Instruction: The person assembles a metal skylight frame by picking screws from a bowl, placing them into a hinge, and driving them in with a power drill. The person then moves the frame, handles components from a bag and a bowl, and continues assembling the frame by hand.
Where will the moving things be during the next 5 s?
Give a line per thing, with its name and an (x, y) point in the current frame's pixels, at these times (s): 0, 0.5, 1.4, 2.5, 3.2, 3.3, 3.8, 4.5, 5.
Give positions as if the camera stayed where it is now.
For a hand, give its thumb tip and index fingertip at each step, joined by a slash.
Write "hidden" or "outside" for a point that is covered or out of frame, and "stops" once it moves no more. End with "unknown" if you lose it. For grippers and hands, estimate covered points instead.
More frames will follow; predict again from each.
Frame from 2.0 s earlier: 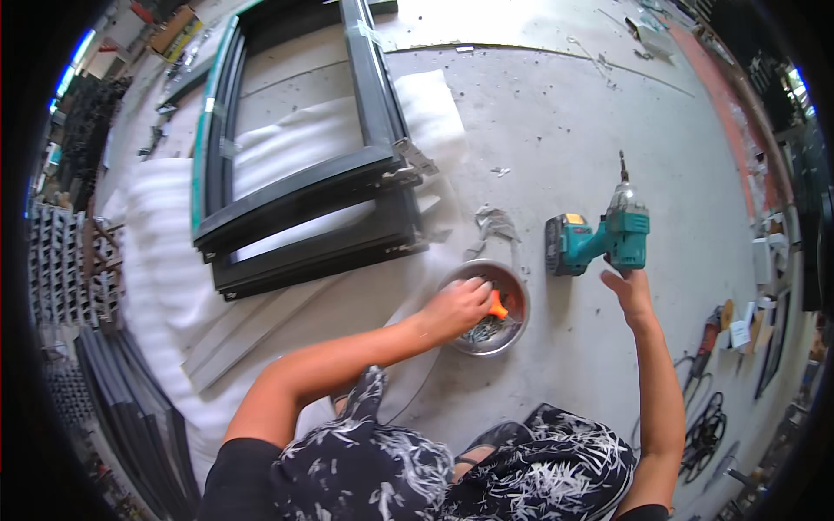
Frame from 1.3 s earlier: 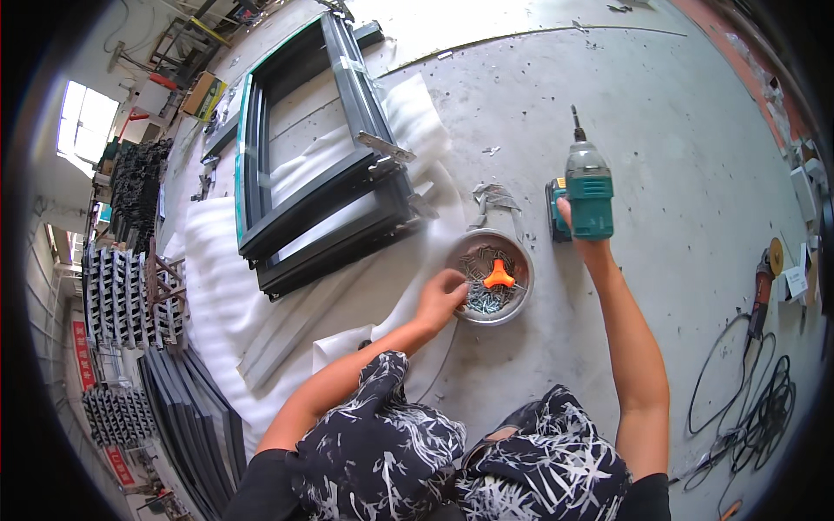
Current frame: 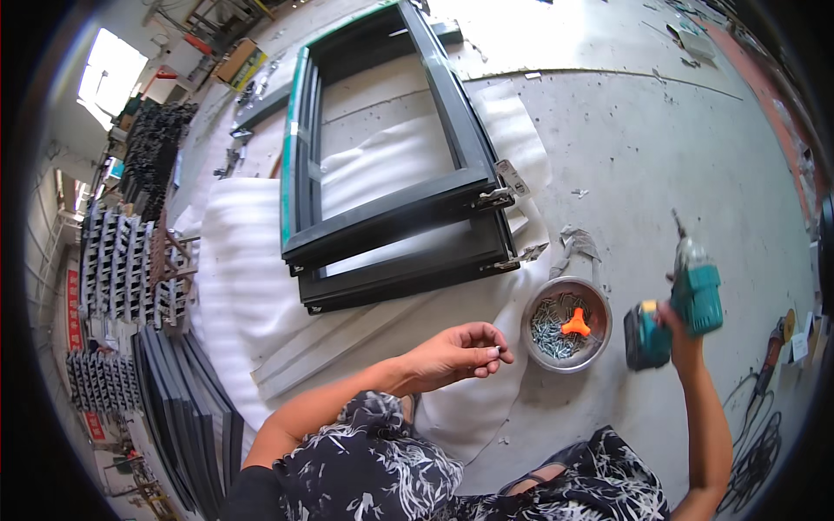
teal cordless drill: (687, 300) (544, 395) (494, 366) (462, 292) (458, 289) (462, 290) (475, 329) (482, 334) (476, 342)
dark metal skylight frame with green tape: (384, 137) (384, 137) (384, 137) (394, 146) (407, 138) (403, 138) (385, 139) stops
small silver screw: (498, 350) (478, 270) (455, 259) (454, 221) hidden hidden hidden hidden hidden
left hand: (497, 352)/(503, 347) (473, 262)/(481, 265) (452, 256)/(458, 261) (458, 168)/(440, 189) (455, 169)/(437, 190) (455, 168)/(439, 188) (358, 173)/(367, 157) (414, 213)/(432, 206) (419, 228)/(433, 221)
right hand: (661, 306)/(668, 282) (504, 411)/(510, 371) (452, 377)/(461, 360) (430, 290)/(429, 285) (426, 288)/(424, 287) (431, 288)/(429, 286) (440, 338)/(439, 325) (444, 346)/(446, 329) (436, 352)/(440, 336)

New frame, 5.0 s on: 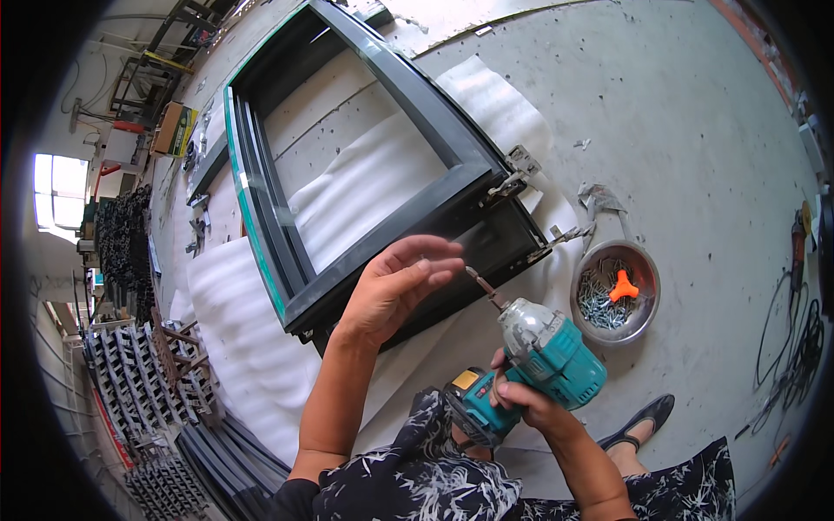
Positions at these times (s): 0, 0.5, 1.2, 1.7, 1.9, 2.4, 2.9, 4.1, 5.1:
teal cordless drill: (541, 362) (536, 363) (528, 363) (551, 299) (542, 294) (529, 313) (525, 312) (519, 308) (519, 297)
dark metal skylight frame with green tape: (352, 169) (352, 169) (352, 169) (355, 151) (361, 151) (356, 158) (357, 159) (365, 156) (352, 155)
small silver screw: hidden (453, 281) (448, 285) (514, 194) (500, 197) (484, 221) (484, 222) (481, 221) hidden
left hand: (432, 259)/(444, 241) (444, 288)/(460, 277) (440, 285)/(450, 278) (443, 134)/(434, 162) (450, 139)/(436, 173) (439, 171)/(423, 207) (434, 167)/(422, 194) (439, 170)/(427, 194) (431, 168)/(421, 190)
right hand: (499, 385)/(495, 364) (495, 390)/(489, 367) (492, 390)/(488, 369) (521, 315)/(513, 293) (511, 310)/(503, 289) (495, 333)/(488, 313) (490, 326)/(482, 311) (482, 311)/(477, 311) (479, 300)/(475, 299)

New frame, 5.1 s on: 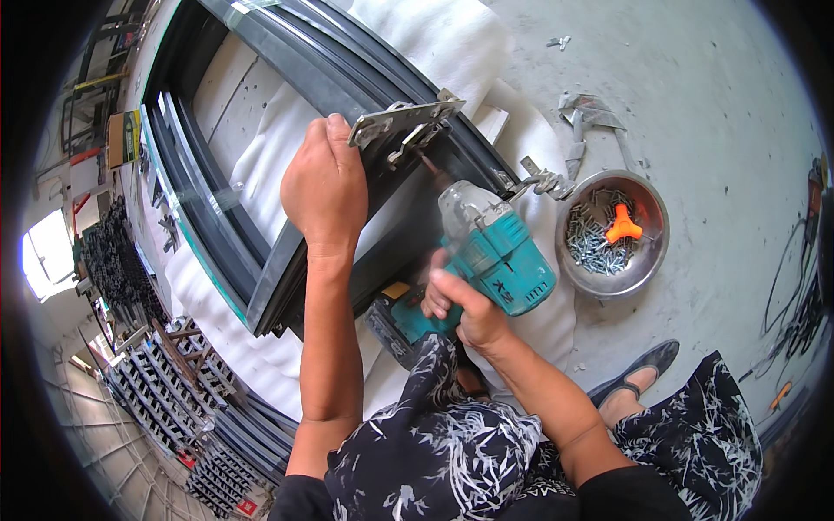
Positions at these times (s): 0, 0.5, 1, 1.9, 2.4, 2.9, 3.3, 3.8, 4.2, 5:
teal cordless drill: (486, 260) (487, 252) (483, 245) (628, 395) (585, 380) (575, 385) (572, 381) (552, 358) (544, 331) (514, 313)
dark metal skylight frame with green tape: (248, 130) (244, 137) (237, 149) (241, 170) stops
small silver screw: hidden hidden hidden hidden (463, 295) (455, 312) (455, 313) (444, 282) (497, 226) (457, 232)
left hand: (336, 119)/(339, 146) (335, 120)/(336, 148) (329, 121)/(331, 147) (450, 272)/(447, 281) (455, 293)/(462, 283) (445, 307)/(454, 303) (441, 310)/(455, 305) (434, 283)/(448, 269) (420, 238)/(409, 207) (440, 207)/(411, 192)
right hand: (434, 273)/(432, 268) (437, 265)/(432, 261) (436, 258)/(433, 254) (571, 406)/(583, 357) (537, 412)/(539, 382) (530, 419)/(528, 393) (529, 416)/(527, 388) (507, 394)/(502, 366) (517, 352)/(503, 329) (486, 334)/(473, 319)

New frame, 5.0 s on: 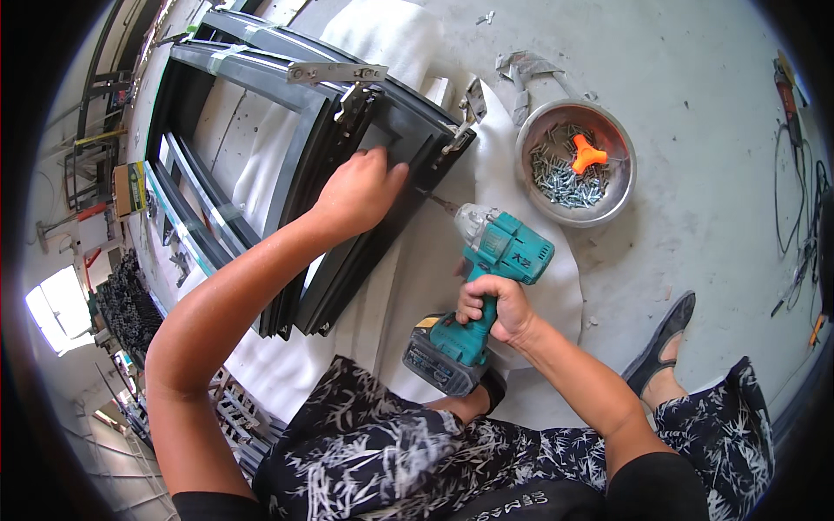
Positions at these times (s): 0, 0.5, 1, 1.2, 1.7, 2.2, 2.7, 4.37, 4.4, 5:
teal cordless drill: (495, 260) (477, 268) (475, 272) (474, 265) (465, 263) (651, 251) (779, 222) (733, 226) (721, 222) (723, 224)
left hand: (401, 169)/(377, 166) (382, 145)/(383, 157) (379, 148)/(382, 162) (380, 149)/(384, 159) (376, 157)/(374, 163) (452, 191)/(442, 190) (549, 296)/(549, 286) (501, 254)/(494, 247) (511, 263)/(504, 256) (509, 246)/(508, 250)
right hand: (470, 286)/(457, 276) (445, 280)/(453, 293) (437, 285)/(448, 302) (439, 278)/(451, 297) (436, 280)/(446, 291) (604, 312)/(576, 280) (750, 242)/(745, 215) (705, 251)/(700, 230) (699, 248)/(694, 226) (692, 256)/(683, 230)

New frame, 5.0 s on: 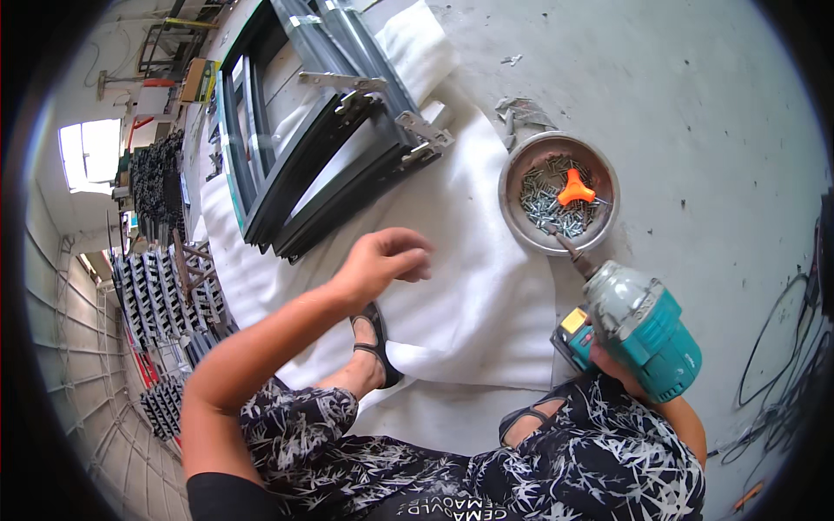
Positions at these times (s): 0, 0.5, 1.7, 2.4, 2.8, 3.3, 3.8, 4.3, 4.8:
teal cordless drill: (636, 332) (550, 402) (349, 332) (447, 258) (449, 243) (444, 240) (443, 244) (441, 269) (453, 269)
small silver screw: hidden (436, 295) (321, 202) (429, 176) (425, 162) (422, 159) (421, 166) hidden hidden
left hand: (422, 251)/(424, 255) (404, 275)/(414, 278) (304, 192)/(333, 199) (396, 139)/(385, 149) (391, 138)/(388, 144) (383, 119)/(388, 132) (373, 128)/(375, 144) stops
right hand: (585, 345)/(584, 314) (521, 413)/(520, 364) (394, 331)/(404, 292) (420, 267)/(422, 254) (416, 249)/(415, 240) (414, 241)/(411, 231) (412, 245)/(410, 241) (403, 256)/(404, 266) (409, 256)/(410, 255)

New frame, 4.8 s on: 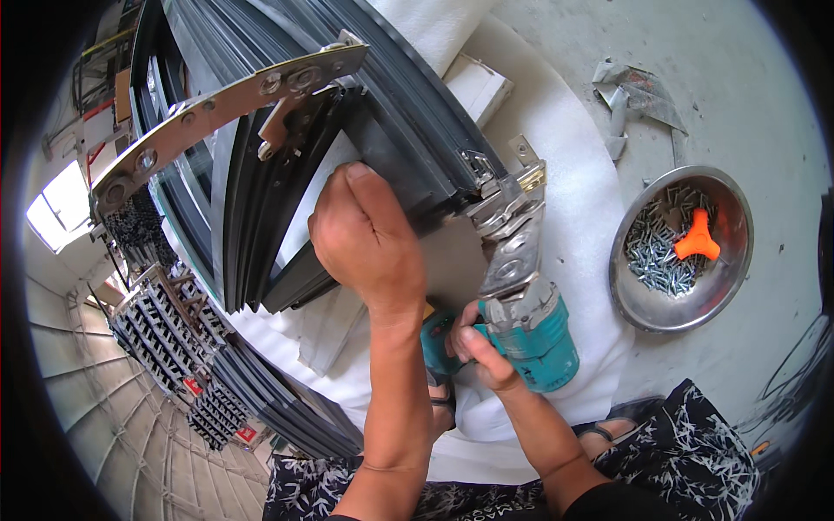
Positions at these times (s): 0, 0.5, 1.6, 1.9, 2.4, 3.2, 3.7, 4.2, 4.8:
teal cordless drill: (524, 339) (514, 339) (528, 405) (553, 375) hidden hidden hidden hidden hidden
metal friction hinge: (512, 228) (512, 228) (503, 135) (498, 103) (452, 169) (428, 231) stops
left hand: (357, 167)/(372, 184) (366, 169)/(377, 178) (540, 236)/(621, 176) (477, 248)/(521, 184) (419, 293)/(414, 240) (257, 130)/(217, 66) (358, 190)/(268, 163) (307, 225)/(261, 195) (352, 229)/(313, 194)
right hand: (461, 332)/(461, 327) (467, 328)/(469, 316) (472, 313)/(467, 284) (511, 289)/(497, 273) (723, 455)/(749, 390) unknown

